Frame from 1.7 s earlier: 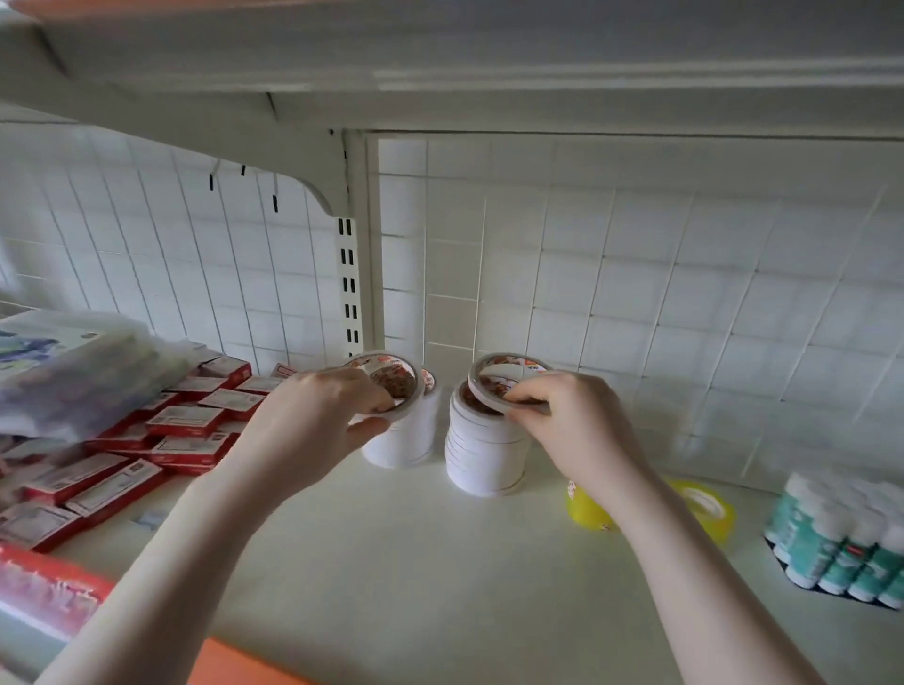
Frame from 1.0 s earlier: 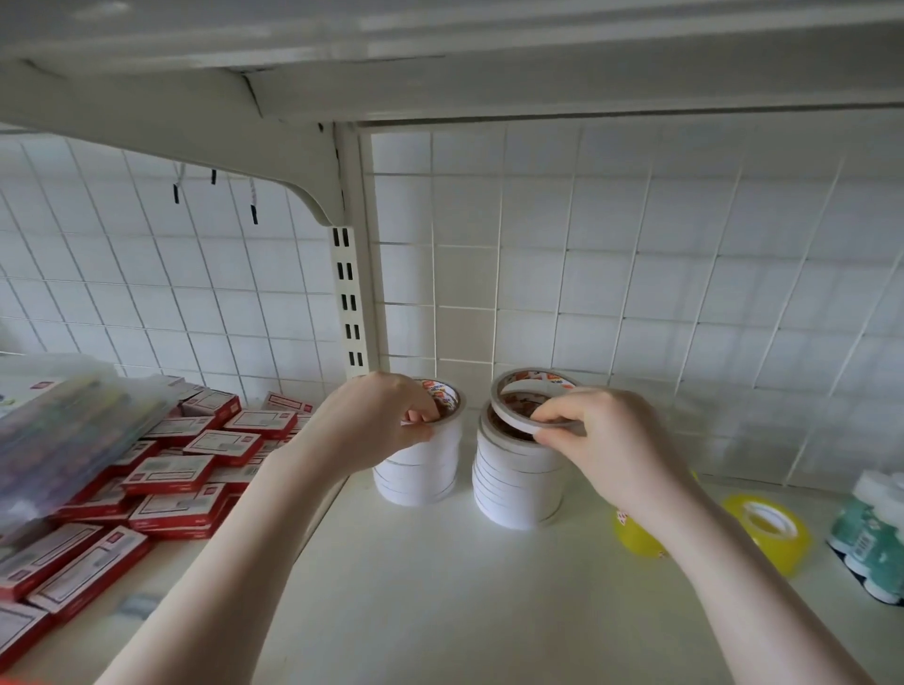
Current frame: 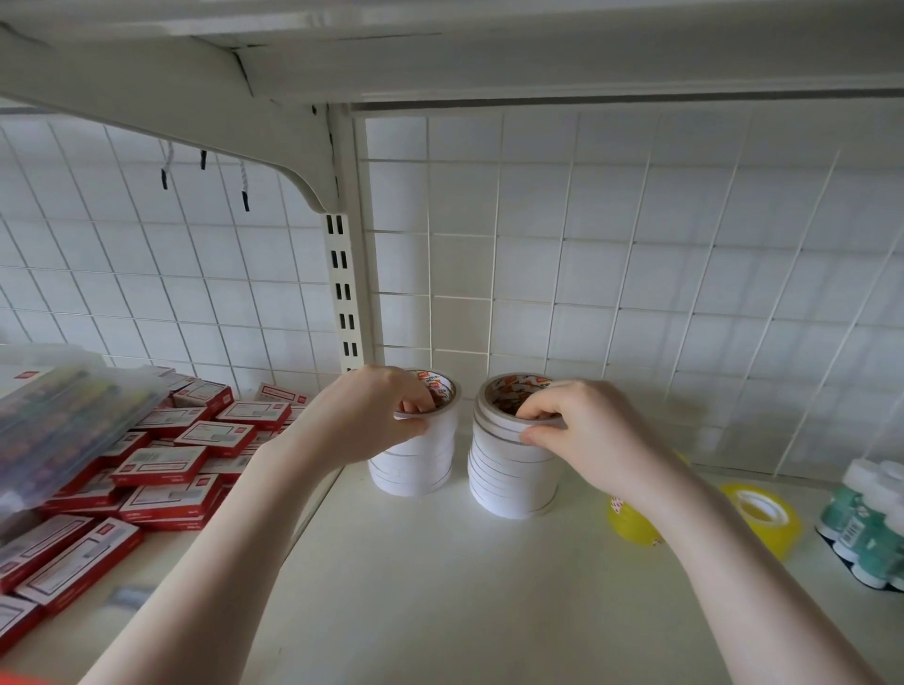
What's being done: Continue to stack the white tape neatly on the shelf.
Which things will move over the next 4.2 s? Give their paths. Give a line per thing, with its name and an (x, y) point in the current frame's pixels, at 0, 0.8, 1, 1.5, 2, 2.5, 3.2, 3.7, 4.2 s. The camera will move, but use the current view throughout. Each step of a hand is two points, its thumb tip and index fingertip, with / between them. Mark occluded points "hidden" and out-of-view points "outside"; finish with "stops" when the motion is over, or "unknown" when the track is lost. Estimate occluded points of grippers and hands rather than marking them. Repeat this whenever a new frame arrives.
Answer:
left hand: (425, 420)/(430, 414) (422, 421)/(432, 415) (422, 419)/(435, 414) (424, 421)/(442, 393) (478, 516)/(466, 462) (740, 659)/(709, 579) outside unknown
right hand: (518, 426)/(514, 423) (518, 438)/(504, 421) (515, 436)/(501, 420) (520, 432)/(510, 398) (746, 488)/(739, 474) outside unknown

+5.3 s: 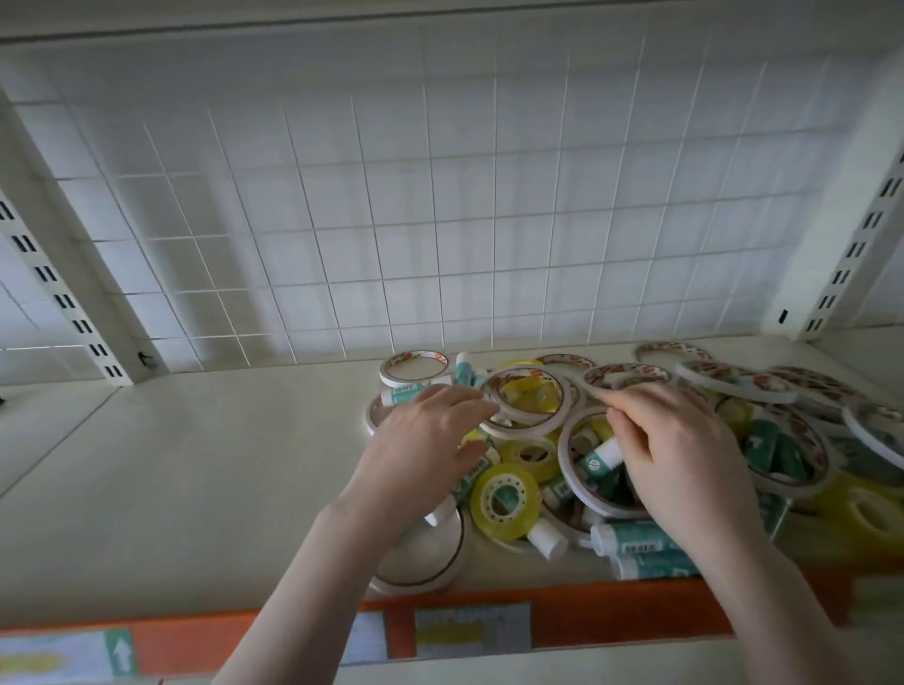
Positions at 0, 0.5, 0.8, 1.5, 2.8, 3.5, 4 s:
white tape roll: (524, 397) (525, 403) (477, 389) (346, 407) outside outside outside
white tape roll: (609, 460) (614, 463) (612, 464) (531, 389) outside outside outside
left hand: (487, 435)/(502, 397) (507, 452)/(509, 441) (471, 431)/(463, 428) (351, 457)/(348, 447) outside outside outside
right hand: (617, 421)/(606, 395) (631, 434)/(627, 412) (611, 426)/(606, 404) (522, 424)/(526, 429) outside outside outside

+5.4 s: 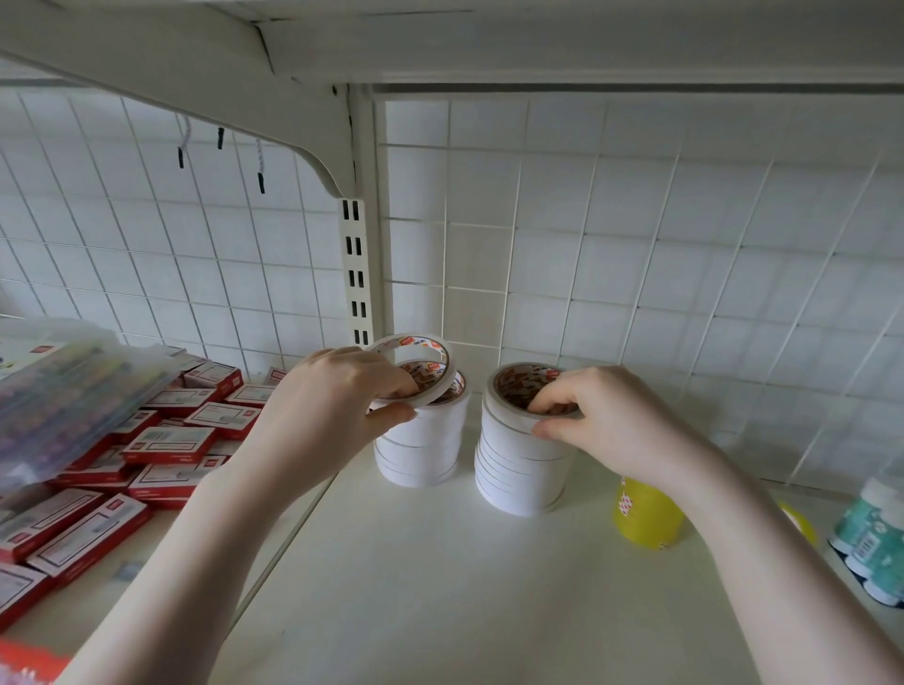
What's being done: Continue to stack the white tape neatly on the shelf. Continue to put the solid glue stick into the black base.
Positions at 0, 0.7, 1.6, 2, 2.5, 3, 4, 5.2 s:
white tape roll: (407, 371) (413, 374) (422, 379) (428, 379) (430, 379) (430, 378) (430, 377) (456, 429)
left hand: (400, 420)/(400, 408) (415, 409)/(412, 401) (426, 397)/(425, 389) (435, 403)/(435, 401) (442, 401)/(441, 401) (441, 402)/(446, 403) (435, 404)/(441, 404) outside/(637, 636)
right hand: (528, 425)/(525, 422) (527, 417)/(523, 414) (547, 400)/(541, 385) (565, 406)/(557, 398) (565, 408)/(558, 403) (565, 414)/(556, 408) (563, 415)/(557, 406) outside

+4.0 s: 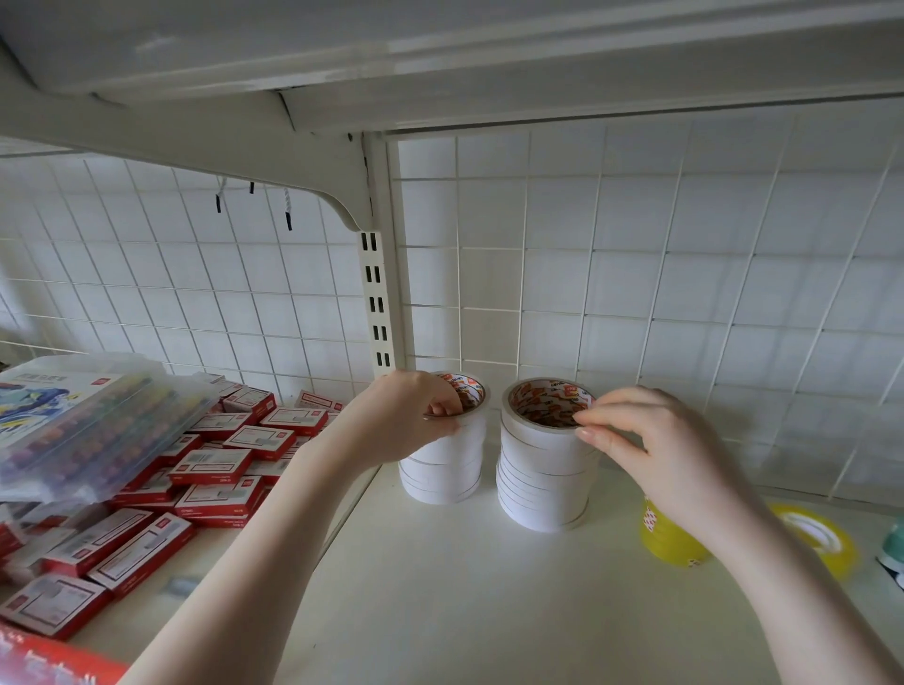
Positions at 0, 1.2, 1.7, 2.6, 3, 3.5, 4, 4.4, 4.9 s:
left hand: (454, 422)/(460, 421) outside/(659, 654) unknown
right hand: (580, 429)/(573, 420) outside unknown

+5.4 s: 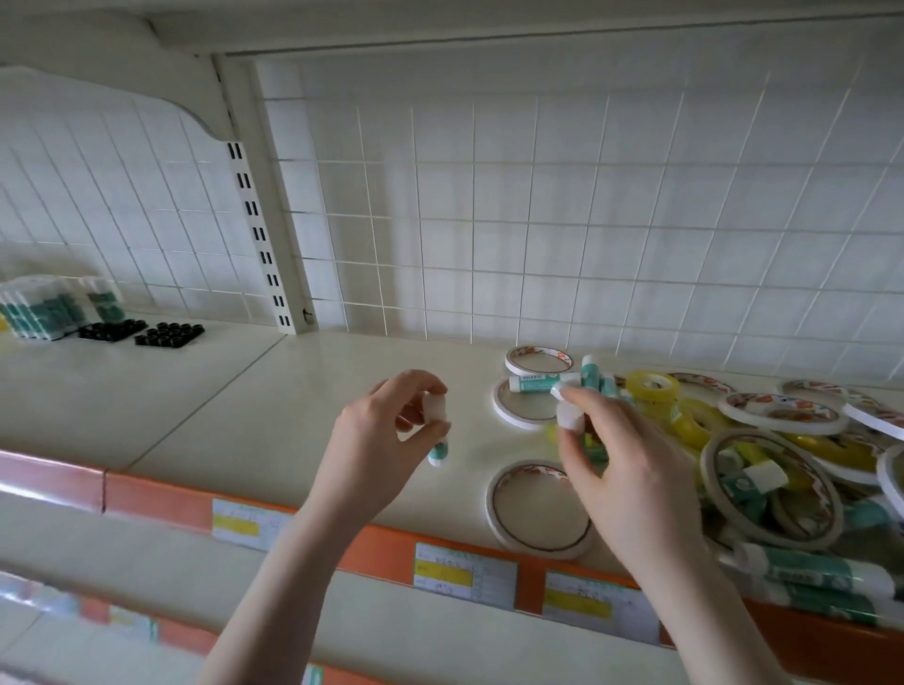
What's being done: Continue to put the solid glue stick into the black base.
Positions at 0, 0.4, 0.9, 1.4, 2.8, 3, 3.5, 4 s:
green and white glue stick: (436, 429) (266, 403) outside outside outside (50, 282) (119, 297) (127, 303)
green and white glue stick: (572, 424) (391, 398) (105, 359) (85, 288) (109, 307) stops
left hand: (442, 429)/(446, 399) (274, 402)/(264, 370) outside outside outside (46, 269)/(53, 254) (117, 284)/(125, 271) (126, 292)/(131, 280)
right hand: (571, 422)/(571, 401) (389, 389)/(391, 376) (96, 342)/(93, 325) (77, 273)/(79, 264) (135, 292)/(150, 288) (148, 307)/(166, 304) (157, 313)/(174, 304) (160, 312)/(179, 305)

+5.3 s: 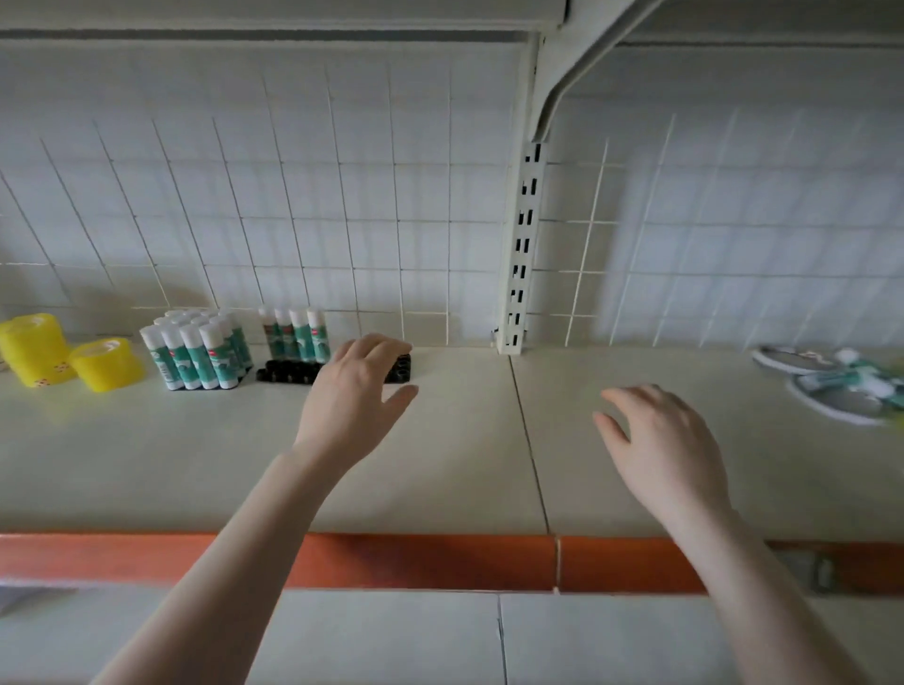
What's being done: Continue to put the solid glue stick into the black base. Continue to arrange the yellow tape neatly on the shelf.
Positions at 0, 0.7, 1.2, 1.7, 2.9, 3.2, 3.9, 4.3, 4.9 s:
white tape roll: hidden outside outside outside outside (869, 461) (338, 475) (64, 438) outside
yellow tape roll: hidden outside outside outside outside outside (521, 463) (278, 413) (21, 345)
left hand: (413, 382)/(406, 344) (796, 435)/(773, 392) outside outside outside outside/(899, 500) (380, 521)/(354, 527) (86, 473)/(79, 481) outside
right hand: (603, 418)/(609, 400) outside outside outside outside outside (497, 496)/(504, 435) (253, 442)/(271, 389) outside/(29, 322)

